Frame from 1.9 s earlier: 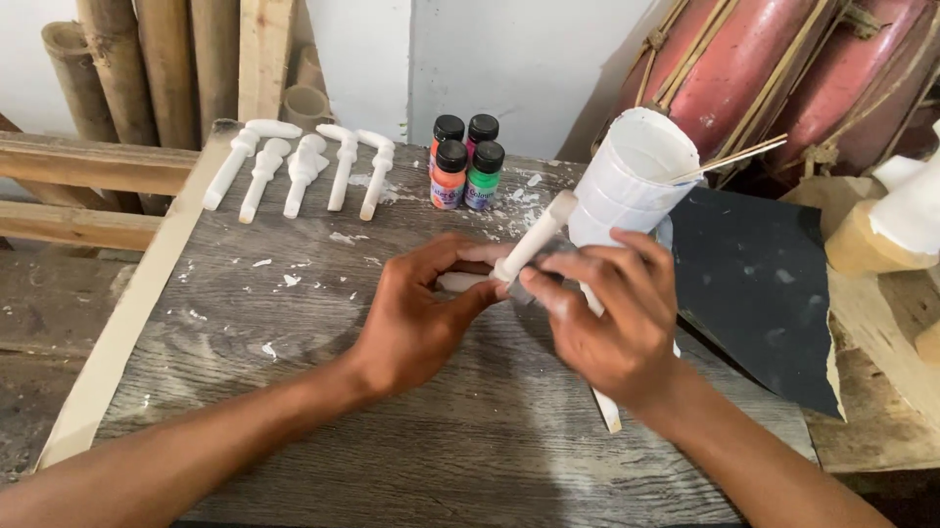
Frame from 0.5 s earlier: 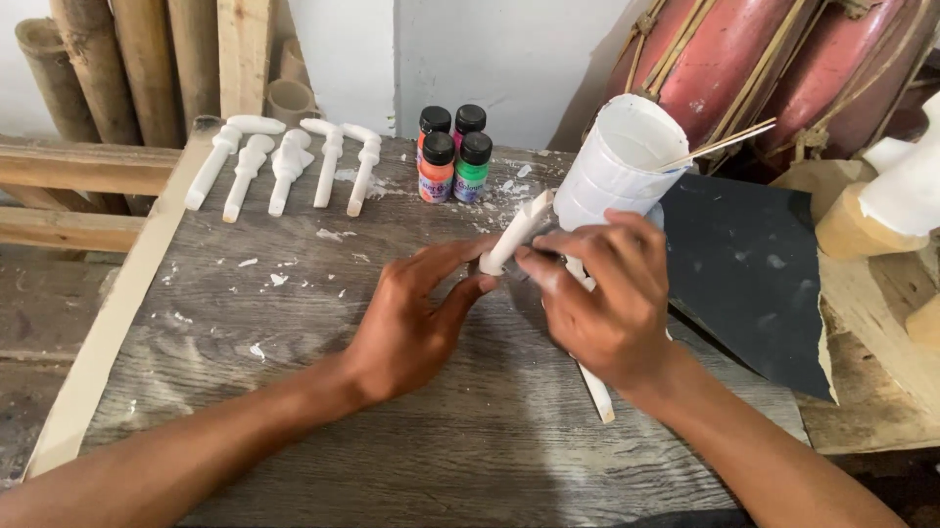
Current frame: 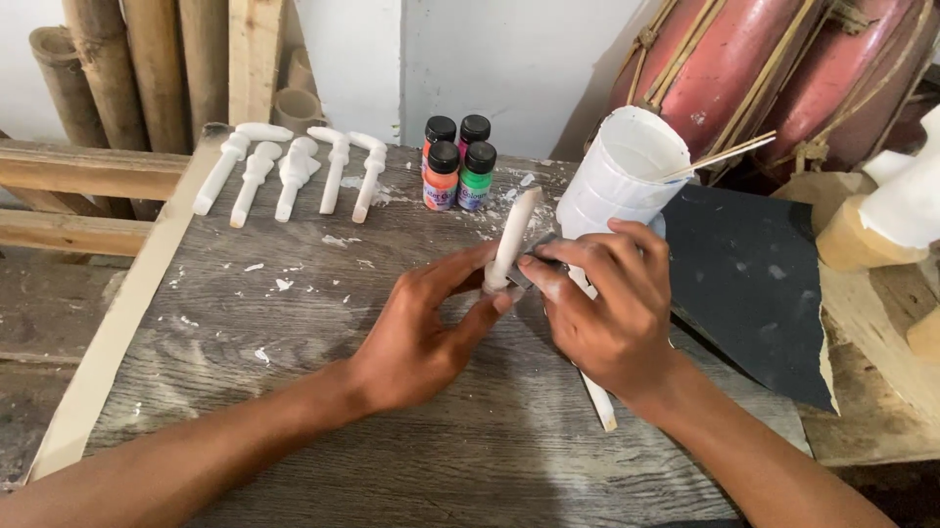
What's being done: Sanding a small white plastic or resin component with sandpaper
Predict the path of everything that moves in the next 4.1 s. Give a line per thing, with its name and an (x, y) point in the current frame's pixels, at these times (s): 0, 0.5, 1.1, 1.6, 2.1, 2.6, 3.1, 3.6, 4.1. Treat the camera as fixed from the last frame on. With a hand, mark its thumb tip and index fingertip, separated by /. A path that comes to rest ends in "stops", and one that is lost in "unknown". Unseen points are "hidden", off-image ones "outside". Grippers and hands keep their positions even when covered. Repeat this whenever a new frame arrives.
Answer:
white carved figurine limb: (508, 249) (511, 257) (520, 270) (515, 267) (518, 266) (513, 266) (518, 269) (519, 284) (521, 285)
small folded piece of dark sandpaper: (538, 258) (540, 265) (556, 268) (550, 276) (554, 277) (545, 282) (552, 295) (552, 312) (586, 305)
left hand: (506, 298)/(518, 258) (501, 288)/(515, 257) (503, 295)/(533, 263) (494, 288)/(486, 241) (500, 288)/(482, 244) (509, 289)/(494, 260) (512, 301)/(500, 272) (510, 323)/(492, 306) (513, 322)/(497, 298)
right hand: (543, 261)/(523, 271) (545, 269)/(531, 278) (559, 245)/(555, 268) (555, 275)/(532, 275) (549, 283)/(521, 287) (551, 290)/(516, 289) (548, 292)/(526, 273) (542, 295)/(547, 295) (540, 279)/(561, 281)

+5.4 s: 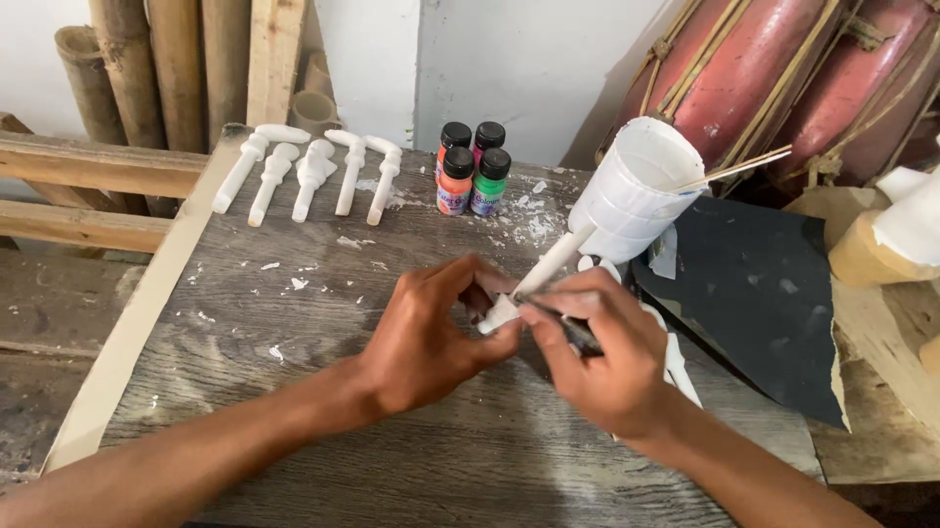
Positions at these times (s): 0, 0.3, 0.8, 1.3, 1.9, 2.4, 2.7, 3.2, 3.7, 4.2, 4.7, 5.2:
small folded piece of dark sandpaper: (573, 330) (577, 328) (637, 272) (584, 317) (588, 302) (608, 296) (588, 310) (618, 294) (594, 307) (622, 287) (596, 307) (584, 311)
left hand: (523, 325)/(512, 293) (518, 324)/(515, 298) (534, 323)/(527, 294) (535, 306)/(511, 331) (521, 293)/(541, 312) (510, 284)/(540, 305) (509, 284)/(530, 314) (513, 282)/(524, 324) (509, 280)/(536, 307) (508, 276)/(531, 303) (508, 288)/(528, 306) (509, 290)/(534, 294)
right hand: (525, 304)/(540, 309) (534, 313)/(544, 300) (595, 247)/(623, 263) (544, 296)/(557, 290) (535, 270)/(562, 285) (564, 262)/(586, 280) (523, 280)/(553, 297) (571, 256)/(598, 278) (543, 271)/(562, 290) (578, 246)/(601, 271) (538, 271)/(564, 289) (532, 281)/(553, 293)

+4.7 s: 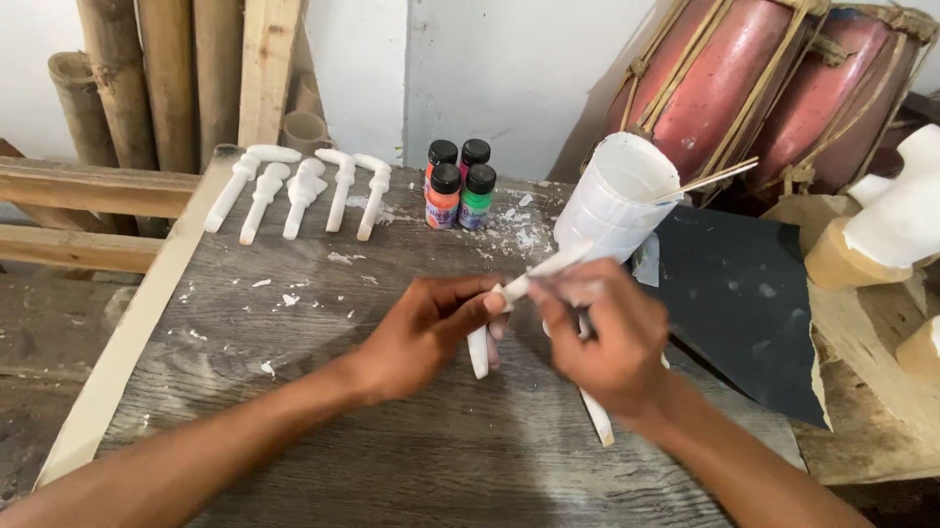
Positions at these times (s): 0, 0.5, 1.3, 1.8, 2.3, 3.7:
small folded piece of dark sandpaper: (579, 317) (567, 321) (533, 319) (613, 296) (572, 326) (573, 318)
left hand: (494, 300)/(514, 317) (495, 301)/(520, 305) (509, 329)/(505, 295) (502, 323)/(489, 301) (500, 322)/(487, 301) (496, 315)/(478, 306)
right hand: (523, 283)/(548, 300) (517, 293)/(538, 304) (516, 309)/(524, 310) (575, 263)/(585, 276) (517, 289)/(540, 307) (536, 287)/(551, 292)

